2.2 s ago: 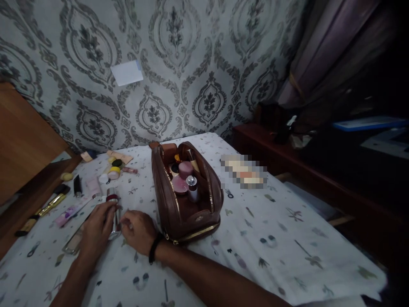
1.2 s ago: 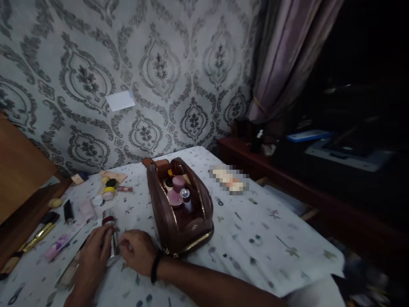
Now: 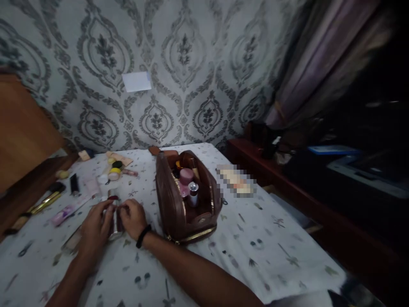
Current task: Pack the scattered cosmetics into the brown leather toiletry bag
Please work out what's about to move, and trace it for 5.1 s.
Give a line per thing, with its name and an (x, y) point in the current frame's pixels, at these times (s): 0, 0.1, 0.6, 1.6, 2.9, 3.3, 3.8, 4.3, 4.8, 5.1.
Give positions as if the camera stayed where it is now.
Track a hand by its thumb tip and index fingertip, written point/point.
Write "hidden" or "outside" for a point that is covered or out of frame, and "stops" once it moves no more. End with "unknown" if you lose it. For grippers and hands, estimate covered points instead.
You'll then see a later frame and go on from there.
small green jar with dark lid: (117, 165) (117, 165) (117, 165) (119, 166) (117, 197) (118, 200) stops
left hand: (113, 207)/(114, 204) (110, 204)/(113, 202) (102, 178)/(106, 176) (122, 169)/(119, 163) (117, 203)/(115, 188) (119, 207)/(118, 190) (121, 207)/(119, 191) (120, 209)/(119, 193) stops
right hand: (123, 210)/(118, 210) (123, 210)/(118, 210) (124, 209)/(117, 211) (124, 210)/(118, 211) (127, 194)/(119, 193) (125, 195)/(123, 190) (125, 196)/(125, 190) (124, 198)/(125, 191) stops

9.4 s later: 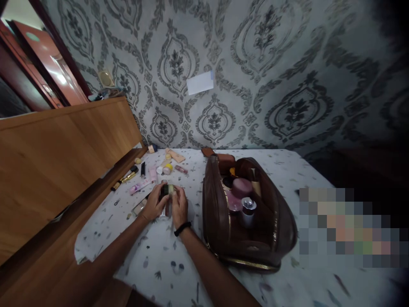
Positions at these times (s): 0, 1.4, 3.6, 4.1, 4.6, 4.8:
small green jar with dark lid: (167, 190) (172, 191) (243, 194) (242, 196) (240, 196) (238, 197)
left hand: (168, 195)/(168, 184) (171, 198)/(170, 185) (234, 198)/(239, 195) (235, 205)/(243, 191) (252, 214)/(247, 200) (253, 213)/(247, 203)
right hand: (175, 192)/(173, 187) (180, 189)/(175, 190) (177, 192)/(174, 198) (176, 190)/(172, 192) stops

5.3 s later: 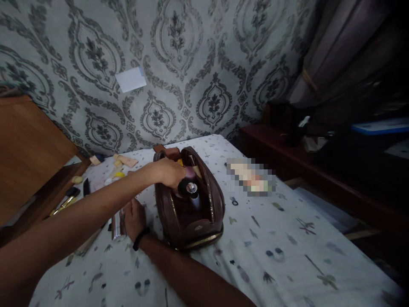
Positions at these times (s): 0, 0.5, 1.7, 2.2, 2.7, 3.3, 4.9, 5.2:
left hand: (175, 190)/(174, 187) (173, 196)/(177, 197) (191, 189)/(189, 185) (190, 192)/(189, 187) (193, 187)/(190, 179) (110, 187)/(105, 202) (113, 206)/(117, 211) (109, 204)/(111, 212)

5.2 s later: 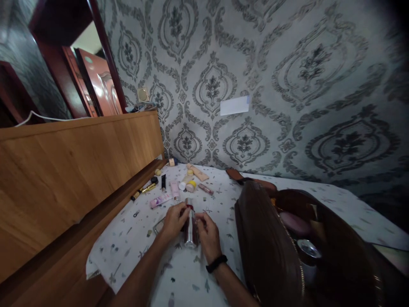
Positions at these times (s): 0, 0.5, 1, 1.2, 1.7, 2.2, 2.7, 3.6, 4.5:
black cosmetic tube: (164, 182) (164, 182) (166, 177) (167, 175) (194, 186) (214, 210) (195, 205) (189, 207) (191, 207)
left hand: (189, 208)/(187, 216) (166, 187)/(165, 187) unknown
right hand: (198, 219)/(194, 218) (199, 220)/(194, 219) (200, 222)/(194, 219) (199, 223)/(195, 219) (199, 221)/(195, 218) (199, 223)/(195, 218) (198, 214)/(199, 211) (201, 210)/(197, 214) (194, 216)/(198, 213)

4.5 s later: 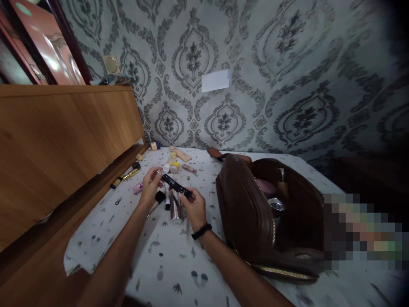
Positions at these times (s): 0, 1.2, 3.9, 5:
black cosmetic tube: (176, 186) (171, 178) hidden (292, 183)
left hand: (164, 171)/(164, 169) (161, 169)/(156, 168) (262, 153)/(268, 153) (181, 198)/(187, 198)
right hand: (179, 193)/(183, 191) (194, 186)/(186, 189) unknown

